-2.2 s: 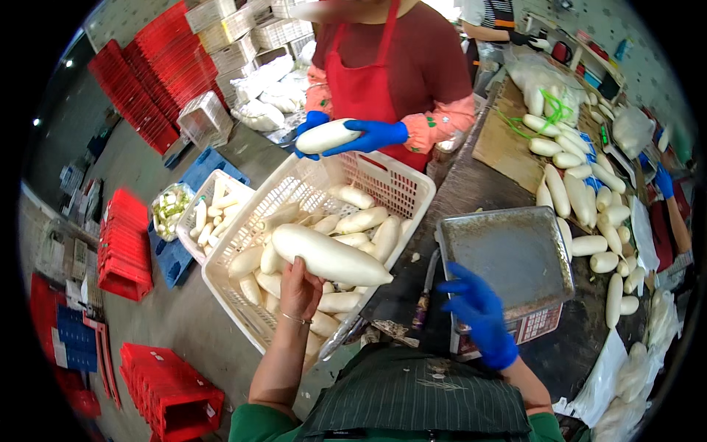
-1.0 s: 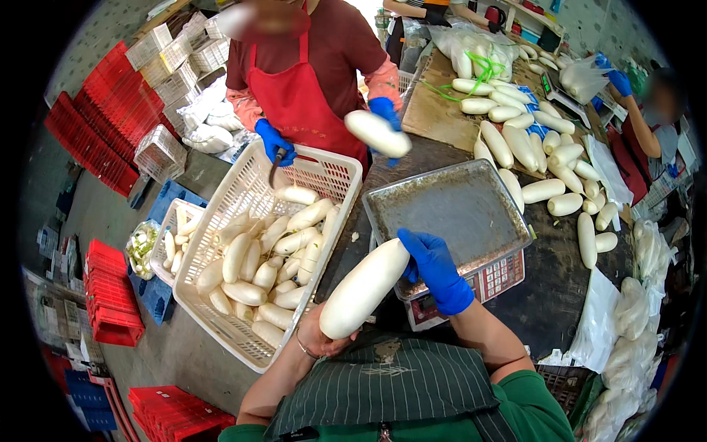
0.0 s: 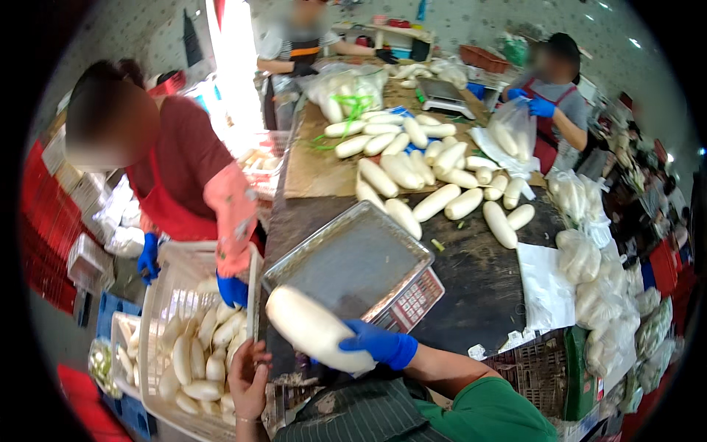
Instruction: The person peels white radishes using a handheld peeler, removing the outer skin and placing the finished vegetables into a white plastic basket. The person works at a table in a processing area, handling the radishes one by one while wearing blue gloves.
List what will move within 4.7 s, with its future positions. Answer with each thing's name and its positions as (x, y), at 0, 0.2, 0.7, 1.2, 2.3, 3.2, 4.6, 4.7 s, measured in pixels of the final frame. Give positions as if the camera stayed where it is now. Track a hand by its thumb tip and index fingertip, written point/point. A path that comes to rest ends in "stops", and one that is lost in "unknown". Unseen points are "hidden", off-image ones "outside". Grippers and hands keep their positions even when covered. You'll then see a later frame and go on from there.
large white radish: (318, 329) (394, 240) (451, 162) stops
smooth white radish: hidden hidden hidden hidden (256, 369) (223, 357) (241, 392) (244, 396)
curved knife with purple handle: (293, 345) (293, 345) (293, 345) (293, 345) (293, 345) (293, 345) (298, 376) (278, 373)
left hand: (264, 365)/(250, 340) (251, 369)/(248, 358) (266, 374)/(267, 367) (269, 375)/(271, 372) (263, 382)/(247, 367) (191, 349)/(212, 335) (259, 398)/(238, 383) (262, 401)/(237, 387)
right hand: (336, 346)/(319, 333) (409, 235)/(382, 239) (438, 182)/(436, 180) (353, 273)/(351, 257) (327, 322)/(315, 312) (306, 357)/(291, 342) (301, 384)/(296, 373) (293, 399)/(288, 393)

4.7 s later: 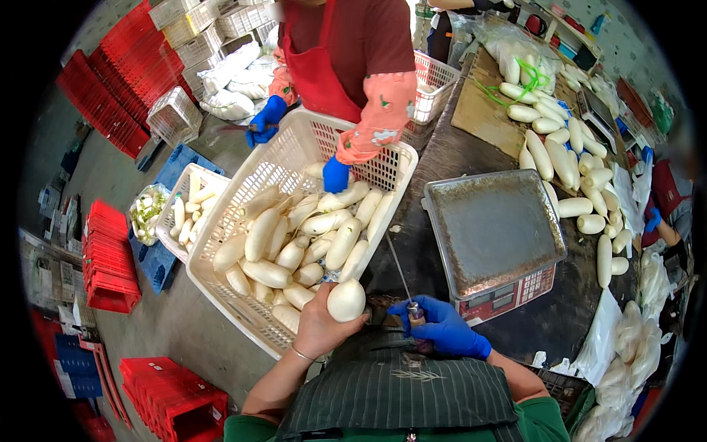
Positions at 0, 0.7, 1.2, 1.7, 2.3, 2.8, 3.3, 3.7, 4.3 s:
smooth white radish: (346, 302) (361, 314) (343, 314) (414, 290) (620, 232) hidden hidden hidden hidden
plump white radish: hidden hidden hidden hidden hidden (263, 269) (263, 269) (277, 258) (377, 270)
curved knife with purple handle: (408, 292) (364, 312) (423, 258) (419, 264) stops
left hand: (365, 315)/(341, 289) (371, 322)/(355, 296) (365, 323)/(341, 295) (392, 304)/(389, 274) (374, 301)/(373, 295) (258, 263)/(256, 263) (287, 274)/(285, 264) (272, 254)/(259, 245) (324, 273)/(361, 266)
right hand: (408, 326)/(404, 317) (389, 323)/(397, 317) (409, 281)/(413, 271) (423, 305)/(408, 289) (620, 228)/(624, 234) (562, 228)/(564, 217) (547, 232)/(545, 217) (489, 250)/(485, 236) (413, 285)/(413, 226)

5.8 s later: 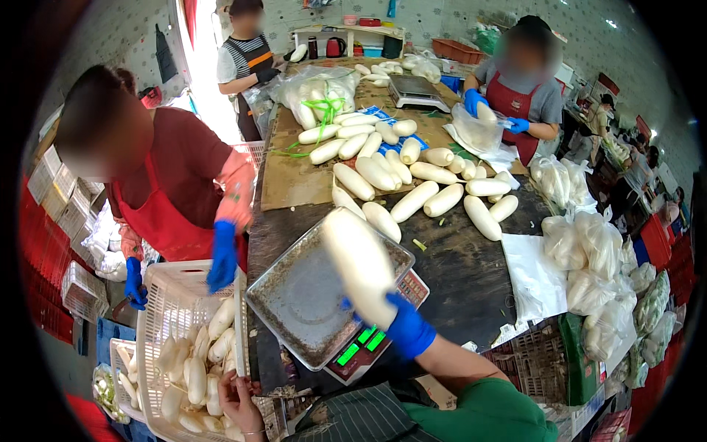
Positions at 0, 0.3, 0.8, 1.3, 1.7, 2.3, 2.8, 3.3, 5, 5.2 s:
plump white radish: (359, 266) (465, 186) hidden hidden hidden hidden hidden hidden hidden hidden
white radish with long root: hidden hidden hidden (201, 376) (203, 378) (248, 375) (251, 379) (252, 377) hidden hidden
left hand: (239, 381)/(232, 370) (243, 393)/(238, 385) (216, 403)/(222, 405) (209, 397)/(194, 391) (205, 383)/(212, 388) (233, 390)/(263, 380) (240, 404)/(268, 392) (262, 406)/(258, 390) (176, 403)/(170, 399) (192, 406)/(180, 405)
right hand: (387, 293)/(356, 285) (466, 183)/(457, 187) (438, 196)/(436, 186) (332, 287)/(321, 275) (308, 318)/(297, 305) (242, 369)/(230, 342) (245, 347)/(243, 345) (250, 349)/(251, 340) (282, 358)/(274, 352) (279, 362)/(271, 353)

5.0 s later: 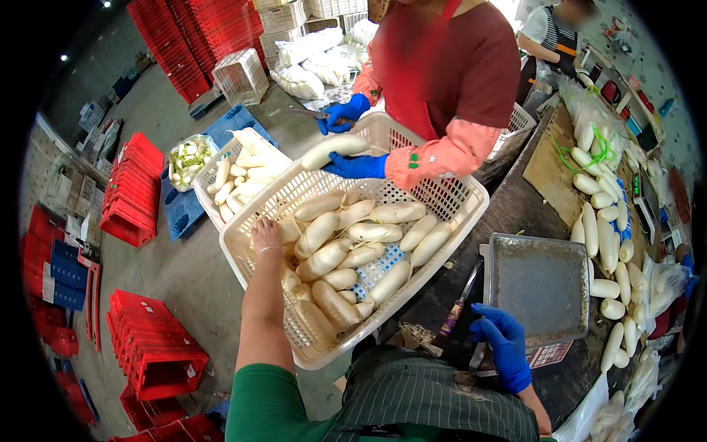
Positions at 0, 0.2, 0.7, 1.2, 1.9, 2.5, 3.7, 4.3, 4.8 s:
thick white radish with root hairs: (281, 231) (293, 237) (423, 328) (386, 340) (400, 340) (420, 353) (381, 341) (402, 358) (433, 357)
curved knife with purple handle: (461, 301) (461, 301) (461, 301) (461, 301) (471, 328) (411, 349) (465, 290) (496, 310) (496, 310)
left hand: (272, 233)/(268, 224) (291, 253)/(276, 240) (374, 318)/(397, 302) (387, 334)/(380, 302) (404, 346)/(389, 309) (418, 355)/(413, 324) (331, 290)/(381, 299) (339, 325)/(395, 305) (394, 321)/(417, 319)
right hand: (484, 323)/(478, 309) (477, 323)/(473, 308) (442, 322)/(447, 265) (434, 323)/(461, 287) (454, 350)/(453, 328) (436, 359)/(435, 339) (445, 315)/(470, 286) (414, 383)/(403, 333) (421, 381)/(431, 326)

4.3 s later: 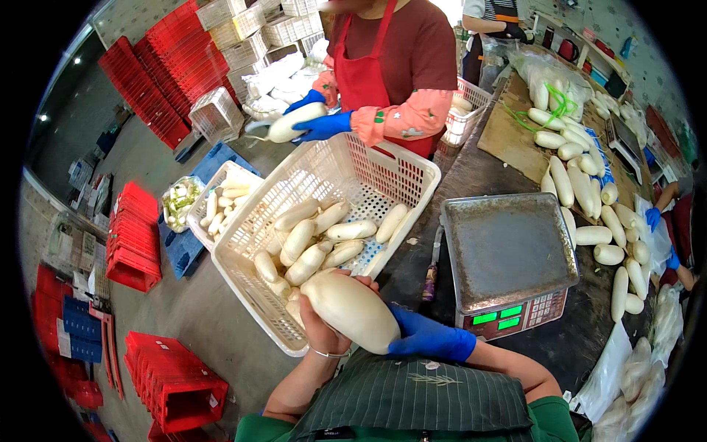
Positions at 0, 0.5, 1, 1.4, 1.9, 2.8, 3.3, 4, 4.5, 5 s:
thick white radish with root hairs: (350, 312) (379, 310) (381, 309) (406, 281) (396, 279) (401, 289) (405, 307) (454, 280) (616, 252) (603, 254)
left hand: (296, 291)/(347, 272) (341, 281)/(367, 280) (333, 258)/(355, 273) (332, 259)/(368, 251) (357, 239)/(396, 240) (386, 279)/(382, 238) (380, 261)/(397, 261) (330, 244)/(342, 246) (365, 268)/(374, 268) (372, 282)/(378, 286)
right hand: (381, 346)/(370, 304) (391, 346)/(396, 294) (403, 332)/(394, 308) (437, 286)/(397, 295) (437, 290)/(420, 285) (423, 321)/(415, 302) (423, 329)/(410, 307) (481, 299)/(433, 301) (625, 258)/(609, 250) (626, 248)/(626, 248)

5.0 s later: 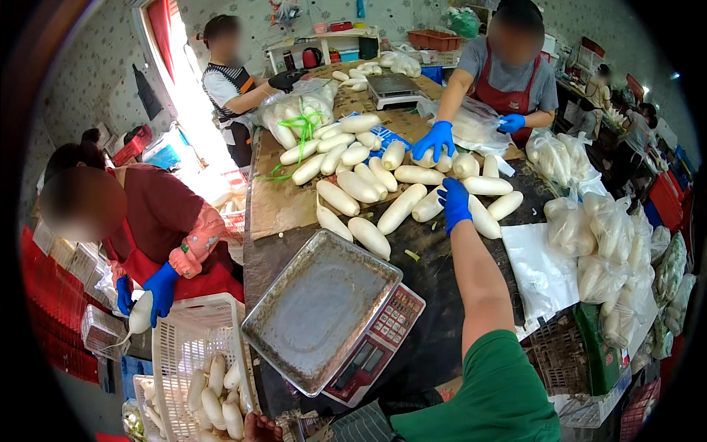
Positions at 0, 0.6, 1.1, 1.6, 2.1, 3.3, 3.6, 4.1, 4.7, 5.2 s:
long thick white radish: hidden hidden (269, 432) (218, 414) (232, 417) (256, 416) (253, 414) (258, 435) outside outside
curved knife with purple handle: (262, 373) (262, 373) (262, 373) (262, 373) (262, 373) (262, 373) (262, 373) (262, 373) (258, 423) outside
left hand: (248, 415)/(254, 415) (217, 423)/(222, 422) (279, 439)/(271, 426) (229, 419)/(213, 406) (198, 431)/(202, 396) (207, 420)/(222, 410) (230, 414)/(215, 404) (230, 424)/(246, 417) outside/(252, 425) outside/(262, 431)
right hand: (445, 179)/(448, 176) (433, 229)/(427, 219) (353, 301)/(345, 288) (321, 340)/(312, 328) (267, 431)/(254, 397) (293, 421)/(268, 395) (291, 421)/(266, 393) (285, 407)/(271, 377) (284, 431)/(273, 420) (280, 441)/(275, 428)

